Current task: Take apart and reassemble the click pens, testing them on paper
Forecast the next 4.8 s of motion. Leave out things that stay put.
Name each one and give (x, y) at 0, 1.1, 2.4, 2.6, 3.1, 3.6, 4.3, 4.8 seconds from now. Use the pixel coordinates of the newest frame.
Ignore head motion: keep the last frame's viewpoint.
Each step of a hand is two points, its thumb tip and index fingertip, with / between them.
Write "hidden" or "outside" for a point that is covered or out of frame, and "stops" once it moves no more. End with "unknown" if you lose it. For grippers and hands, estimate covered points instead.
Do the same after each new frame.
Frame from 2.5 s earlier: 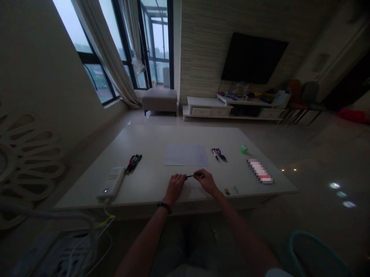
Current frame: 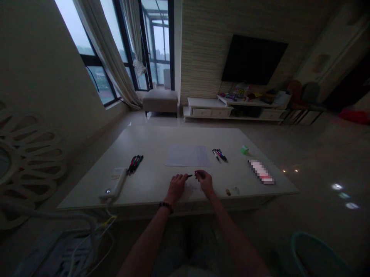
dark click pen: (186, 177) (188, 177) (198, 173) (213, 171) (214, 166) (214, 161) (208, 154) (208, 153)
left hand: (186, 180)/(188, 176) (186, 181)/(189, 178) (194, 178)/(198, 180) (187, 180)/(188, 178) (179, 175)/(179, 169) stops
right hand: (196, 173)/(195, 172) (193, 174)/(194, 180) (203, 174)/(201, 173) (222, 161)/(217, 164) (224, 155)/(222, 162) (225, 150)/(221, 156) (202, 151)/(201, 153) (201, 155)/(200, 157)

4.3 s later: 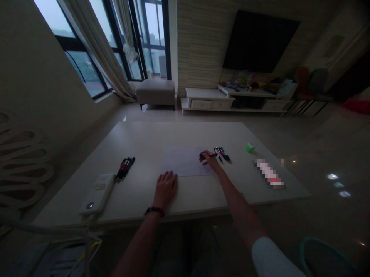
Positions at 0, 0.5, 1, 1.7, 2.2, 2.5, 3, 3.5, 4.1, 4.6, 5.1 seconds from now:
dark click pen: (210, 156) (209, 154) (207, 154) (228, 152) stops
green click pen barrel: (129, 165) (129, 165) (129, 165) (129, 165) (129, 165) (129, 165) (128, 166) (138, 167) (187, 177) (189, 184) (188, 184)
left hand: (176, 181)/(178, 176) (177, 181)/(178, 175) (176, 181)/(178, 176) (176, 181)/(178, 175) (176, 181)/(177, 174) (160, 175)/(159, 171) (126, 175)/(124, 176) (137, 174)/(137, 179) (194, 192)/(194, 192) (188, 190)/(190, 188) (188, 190)/(190, 187)
right hand: (203, 152)/(201, 155) (201, 156)/(200, 158) (200, 156)/(200, 159) (224, 154)/(227, 147) (231, 155)/(231, 153) (236, 168)/(236, 165) (238, 176)/(237, 173) (239, 176)/(237, 174) (191, 191)/(188, 189) (196, 184)/(195, 192) (196, 179)/(194, 190)

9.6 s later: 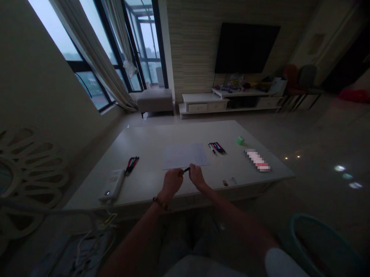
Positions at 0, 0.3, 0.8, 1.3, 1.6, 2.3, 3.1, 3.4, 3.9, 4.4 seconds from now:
black pen grip sleeve: hidden hidden hidden hidden hidden hidden (186, 167) (188, 167) (192, 165) (200, 167)
left hand: (180, 174)/(183, 177) (181, 174)/(184, 177) (181, 176)/(184, 177) (180, 174)/(182, 172) (179, 174)/(183, 173) (179, 174)/(183, 172) stops
right hand: (191, 164)/(190, 173) (189, 165)/(190, 173) (188, 171)/(190, 174) (187, 167)/(189, 171) (188, 166)/(189, 170) (188, 167)/(190, 169) (189, 167)/(190, 167) (190, 167)/(191, 166) (195, 165)/(195, 166) (201, 169)/(202, 168)

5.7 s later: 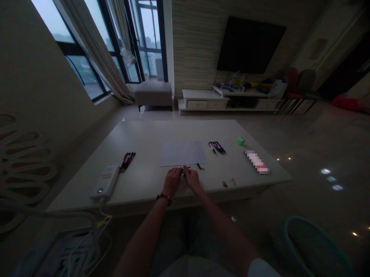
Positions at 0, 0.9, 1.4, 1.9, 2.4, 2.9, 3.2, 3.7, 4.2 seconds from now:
black pen front section: (187, 168) (186, 167) (187, 173) (187, 174) (187, 173) (188, 169) (192, 169) (200, 168) (196, 167)
right hand: (186, 167)/(185, 178) (185, 164)/(187, 171) (186, 172)/(188, 174) (187, 171)/(189, 175) (187, 172)/(188, 174) (190, 168)/(190, 171) (193, 168)/(193, 169) (203, 171)/(203, 170) (194, 172)/(195, 166)

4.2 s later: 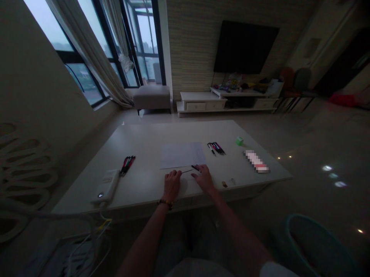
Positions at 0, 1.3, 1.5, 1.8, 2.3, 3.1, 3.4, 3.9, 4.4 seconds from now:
thin pen ink refill: (187, 171) (197, 174) (192, 171) (189, 171) (189, 171) (188, 171) (186, 172) (184, 175) (178, 169)
left hand: (179, 177)/(181, 175) (178, 176)/(181, 175) (178, 175)/(180, 173) (181, 177)/(181, 175) (153, 184)/(153, 179) (175, 175)/(177, 172) (176, 175)/(178, 171) (181, 179)/(183, 176) (175, 174)/(176, 173)
right hand: (193, 172)/(194, 167) (200, 176)/(200, 177) (197, 174)/(197, 173) (203, 176)/(203, 174) (230, 185)/(230, 178) (191, 170)/(191, 170) (191, 172)/(190, 173) (183, 176)/(182, 176) (197, 172)/(196, 169)

